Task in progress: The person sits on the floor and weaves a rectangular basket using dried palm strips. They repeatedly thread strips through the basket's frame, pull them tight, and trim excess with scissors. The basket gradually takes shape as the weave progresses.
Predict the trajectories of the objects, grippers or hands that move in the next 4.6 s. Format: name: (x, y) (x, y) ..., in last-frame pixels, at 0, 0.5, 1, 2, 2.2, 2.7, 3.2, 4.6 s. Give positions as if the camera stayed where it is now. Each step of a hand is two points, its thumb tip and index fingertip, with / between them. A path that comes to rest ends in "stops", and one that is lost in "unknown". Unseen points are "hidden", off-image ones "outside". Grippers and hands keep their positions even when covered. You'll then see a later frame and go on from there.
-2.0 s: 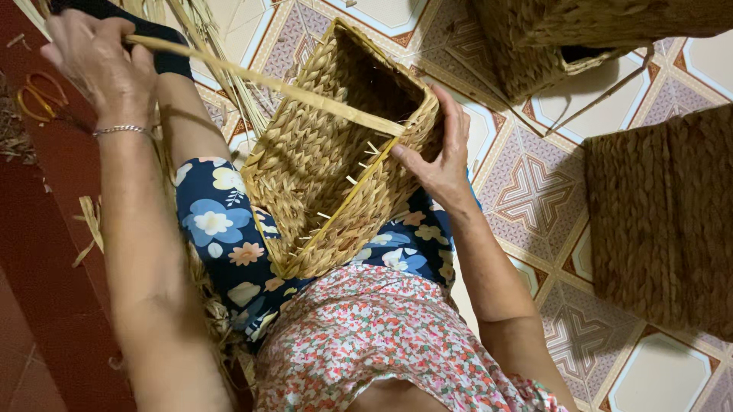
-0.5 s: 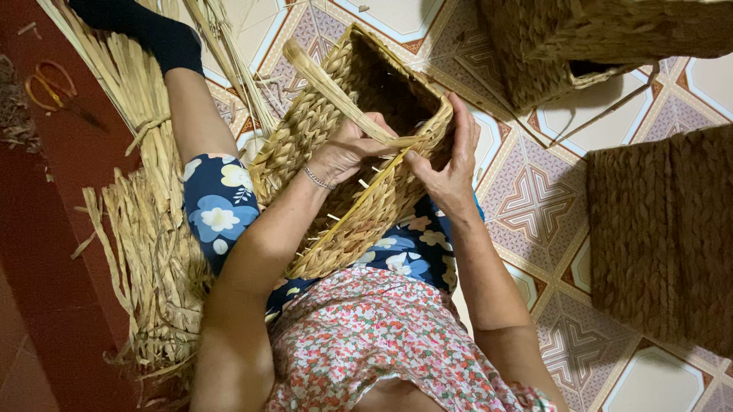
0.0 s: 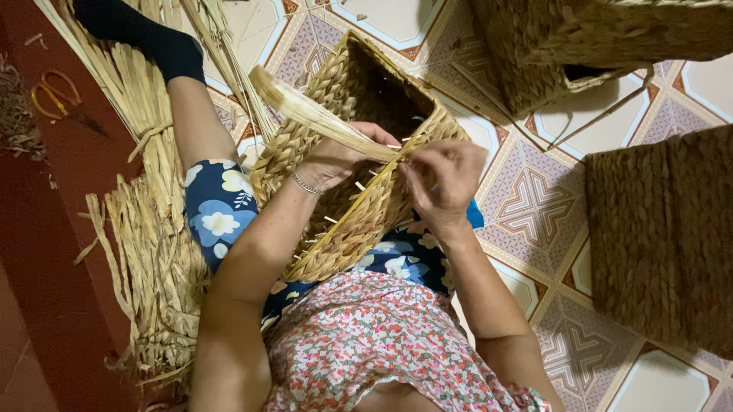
rectangular woven basket with yellow rim: (353, 158) (352, 156) (351, 151) (370, 166) (370, 163) (370, 163) (358, 161) (353, 160)
long dried palm strip: (275, 92) (327, 59) (440, 226) (437, 217) (430, 222) (387, 237) (282, 95) (299, 94)
left hand: (387, 151)/(391, 144) (389, 152)/(390, 138) (392, 152)/(394, 136) (405, 169)/(415, 156) (409, 167)/(413, 161) (408, 160)/(403, 154) (246, 64)/(262, 67) (389, 153)/(383, 135)
right hand: (401, 159)/(416, 148) (407, 163)/(417, 166) (492, 290)/(501, 291) (432, 213)/(442, 225) (426, 221)/(429, 231) (425, 217)/(423, 218) (417, 164)/(460, 104) (407, 162)/(455, 103)

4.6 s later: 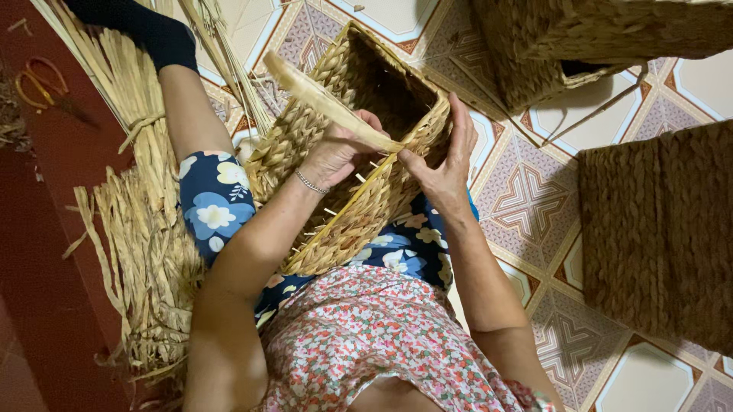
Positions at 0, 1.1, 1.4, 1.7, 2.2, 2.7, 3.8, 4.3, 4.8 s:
rectangular woven basket with yellow rim: (346, 151) (347, 150) (350, 147) (349, 138) (359, 142) (361, 132) (354, 137) (357, 130) (357, 137)
long dried palm strip: (292, 80) (301, 61) (304, 62) (388, 141) (429, 203) (409, 188) (300, 101) (277, 101) (286, 96)
left hand: (384, 146)/(379, 126) (388, 143)/(391, 134) (388, 143)/(391, 130) (386, 140)/(390, 126) (396, 146)/(401, 135) (396, 146)/(401, 120) (244, 71)/(254, 71) (186, 68)/(104, 45) (199, 74)/(186, 60)
right hand: (401, 156)/(454, 95) (399, 154)/(445, 123) (399, 157)/(412, 161) (457, 232)/(464, 236) (473, 246)/(477, 231) (406, 185)/(419, 202) (399, 153)/(467, 78) (405, 146)/(469, 82) (406, 152)/(473, 90)

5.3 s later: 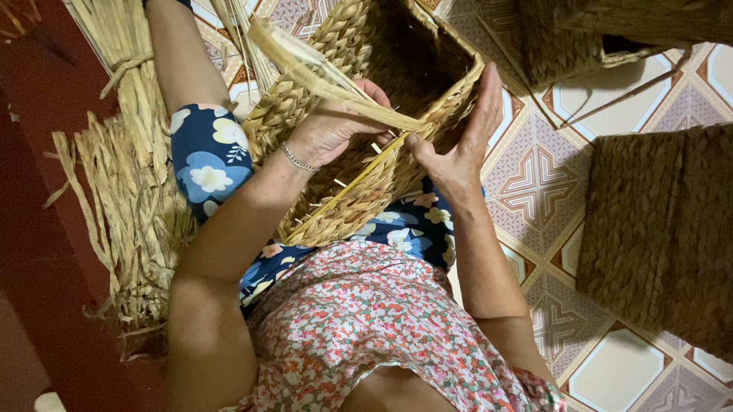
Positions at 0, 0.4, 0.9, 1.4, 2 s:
rectangular woven basket with yellow rim: (362, 118) (358, 118) (363, 108) (353, 105) (361, 110)
long dried palm strip: (286, 57) (342, 35) (335, 25) (383, 124) (425, 206)
left hand: (387, 119)/(387, 104) (393, 126)/(395, 104) (395, 123)/(401, 106) (391, 137)/(388, 114) (391, 135)/(394, 127)
right hand: (408, 137)/(488, 74) (400, 136)/(481, 72) (402, 140)/(439, 117) (434, 204)/(440, 205) (460, 247)/(461, 227)

